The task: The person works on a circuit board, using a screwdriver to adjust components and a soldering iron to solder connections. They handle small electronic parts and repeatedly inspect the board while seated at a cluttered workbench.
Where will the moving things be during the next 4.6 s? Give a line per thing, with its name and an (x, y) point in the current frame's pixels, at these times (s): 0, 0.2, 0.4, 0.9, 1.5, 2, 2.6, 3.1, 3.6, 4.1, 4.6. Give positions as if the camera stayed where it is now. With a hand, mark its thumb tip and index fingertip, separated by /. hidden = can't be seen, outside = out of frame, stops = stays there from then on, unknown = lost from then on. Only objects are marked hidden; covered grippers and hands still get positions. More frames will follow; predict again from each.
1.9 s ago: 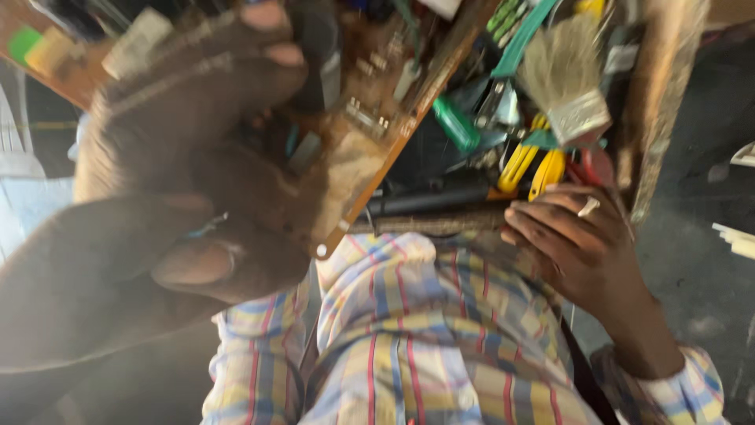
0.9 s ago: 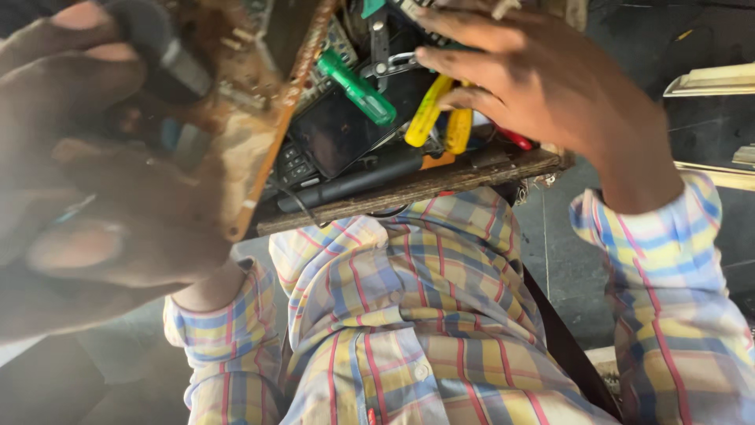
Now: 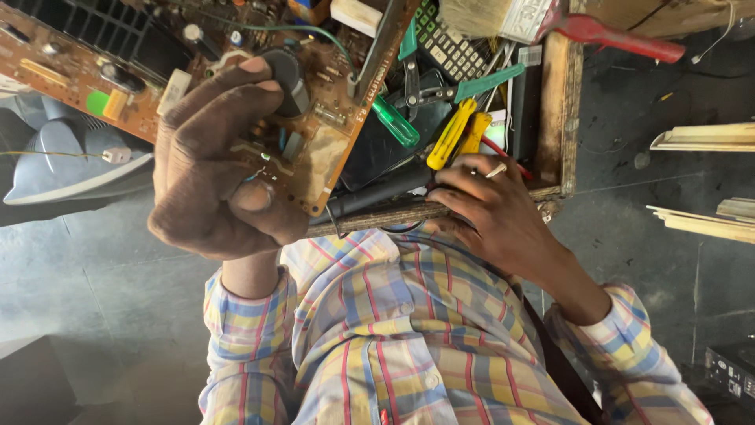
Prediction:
brown circuit board: (230, 41) (237, 43) (240, 49) (245, 56) (275, 38) (269, 58) stops
orange utility knife: hidden hidden hidden (461, 126) (571, 77) (526, 200) (497, 189) (512, 177) (492, 201) (483, 179) (482, 182)
small electronic component: (256, 175) (271, 173) (276, 177) (304, 182) (410, 180) (476, 178) (468, 177) (467, 171) stops
wooden tool drawer: (407, 124) (407, 124) (407, 124) (406, 123) (423, 95) stops
left hand: (258, 179)/(258, 166) (269, 177)/(270, 167) (277, 179)/(272, 172) (308, 190)/(290, 175) (356, 177)/(347, 173) (465, 171)/(469, 176) (460, 174)/(463, 178) (459, 174)/(460, 179) stops
right hand: (427, 230)/(433, 196) (427, 229)/(433, 202) (436, 216)/(442, 208) (468, 149)/(472, 130) (566, 102)/(571, 78) (518, 193)/(528, 183) (491, 179)/(500, 174) (495, 180)/(504, 176) (476, 201)/(497, 177) (486, 184)/(488, 181) (479, 182)/(489, 184)

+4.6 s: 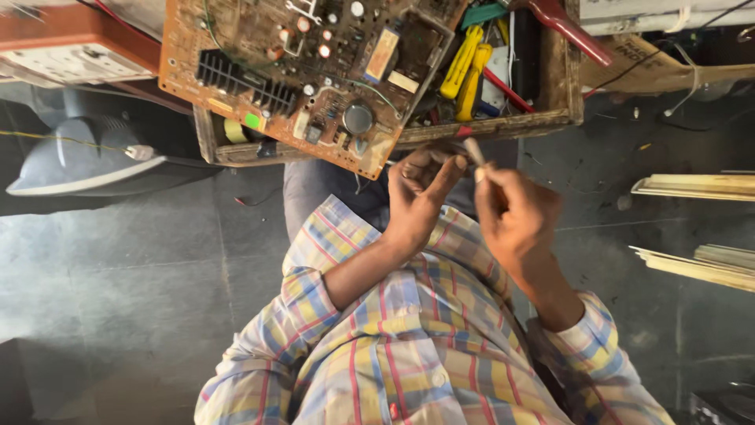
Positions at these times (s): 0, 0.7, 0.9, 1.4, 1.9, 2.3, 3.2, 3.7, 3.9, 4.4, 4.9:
orange utility knife: (484, 169) (502, 164) (488, 159) (487, 160) (544, 165) (507, 164) (516, 167) (494, 165) (486, 165) stops
left hand: (459, 161)/(461, 165) (460, 161)/(461, 162) (459, 160)/(459, 163) (460, 159)/(460, 163) (456, 157)/(462, 162) (461, 159)/(469, 162) (464, 159)/(476, 161) (464, 159)/(469, 157) stops
right hand: (482, 166)/(490, 166) (486, 163)/(496, 163) (486, 161)/(495, 164) (487, 164)/(494, 163) (531, 154)/(540, 157) (487, 159)/(488, 149) (503, 160)/(508, 144) (500, 157)/(505, 162) (487, 168)/(492, 167) stops

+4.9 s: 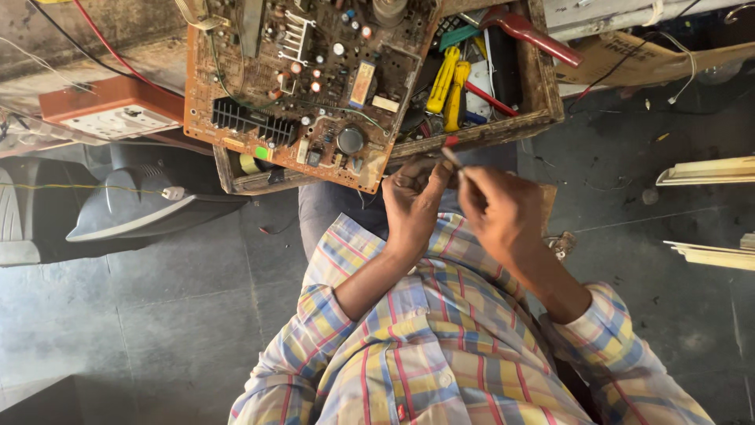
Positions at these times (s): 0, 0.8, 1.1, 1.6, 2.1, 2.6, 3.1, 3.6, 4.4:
orange utility knife: (462, 169) (462, 169) (458, 163) (454, 161) (461, 166) (464, 164) (463, 162) (477, 155) (478, 160)

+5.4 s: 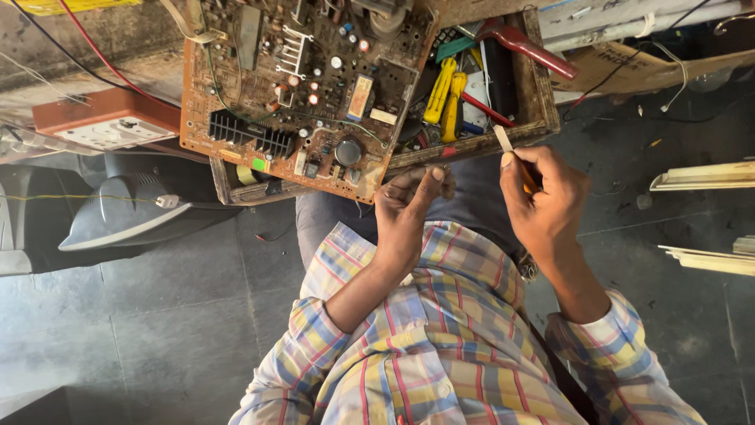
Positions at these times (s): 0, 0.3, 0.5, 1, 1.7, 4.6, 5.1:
brown circuit board: (304, 80) (304, 80) (304, 80) (305, 63) (276, 29) hidden hidden
red-handled paintbrush: (510, 35) (510, 35) (510, 35) (510, 35) (510, 35) (510, 35) (520, 67)
orange utility knife: (519, 165) (516, 164) (520, 147) outside outside hidden hidden
left hand: (437, 172)/(448, 175) (435, 171)/(448, 172) (439, 185)/(445, 184) (392, 199)/(407, 184) (335, 172)/(343, 169) unknown
right hand: (508, 154)/(517, 157) (505, 154)/(512, 154) (511, 142)/(519, 138) outside (480, 101)/(485, 78) (492, 193)/(463, 187) (483, 117)/(450, 90)

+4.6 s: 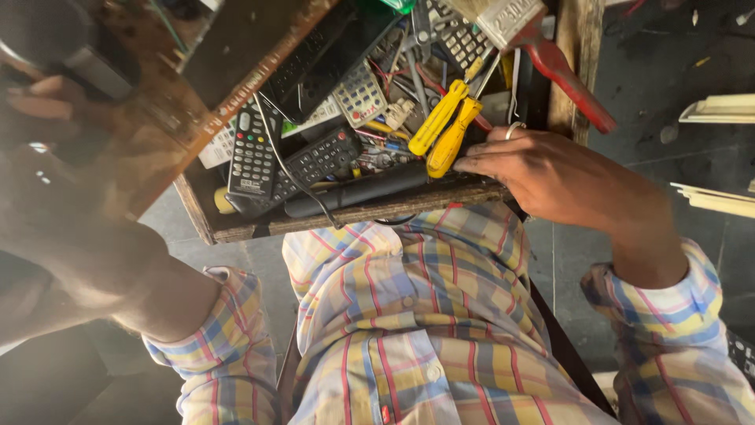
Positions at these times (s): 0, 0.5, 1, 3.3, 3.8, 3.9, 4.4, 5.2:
brown circuit board: hidden hidden (165, 81) hidden hidden hidden (188, 83) (221, 64)
red-handled paintbrush: (527, 35) (576, 12) (521, 14) (354, 27) stops
right hand: (508, 168)/(472, 161) (503, 70)/(459, 34) (540, 45)/outside (323, 225)/(269, 205) (318, 235)/(248, 192) (306, 228)/(280, 192) (130, 164)/(110, 137) (254, 169)/(238, 160)

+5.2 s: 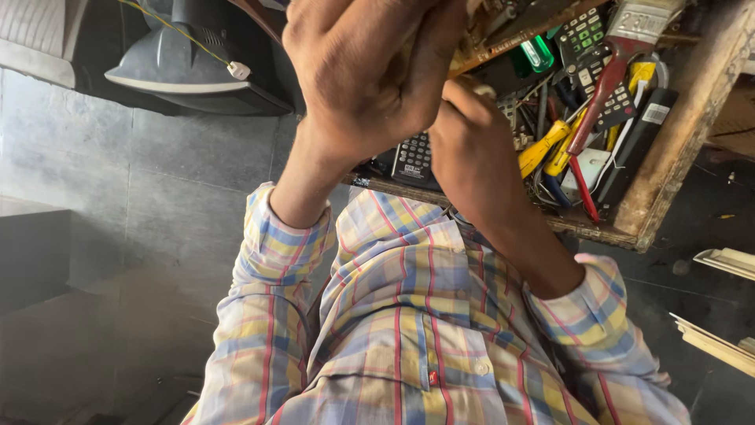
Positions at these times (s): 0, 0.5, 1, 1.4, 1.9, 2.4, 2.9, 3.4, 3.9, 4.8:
brown circuit board: (501, 21) outside outside outside outside outside outside outside (430, 69) (430, 69)
small electronic component: hidden hidden hidden hidden hidden hidden hidden hidden (541, 202) (547, 219)
wooden tool drawer: (513, 118) (513, 118) (513, 118) (513, 118) (513, 118) (513, 118) (534, 111) (519, 120) stops
metal tweezers: hidden hidden hidden hidden (522, 201) (536, 246) (598, 161) (664, 177) (581, 217) (560, 221)
left hand: (448, 2)/outside outside outside (460, 0)/outside (494, 122)/(513, 116) (492, 177)/(530, 150) (481, 169)/(515, 146) (499, 189)/(519, 174) (530, 201)/(535, 206) (535, 217)/(536, 226)
right hand: (432, 119)/(422, 105) (362, 29)/(359, 13) (370, 34)/(367, 15) (400, 39)/(399, 17) (483, 181)/(494, 169) (541, 210)/(541, 197) (608, 129)/(640, 91) (651, 189)/(685, 141) (572, 222)/(581, 197) (543, 216)/(551, 208)

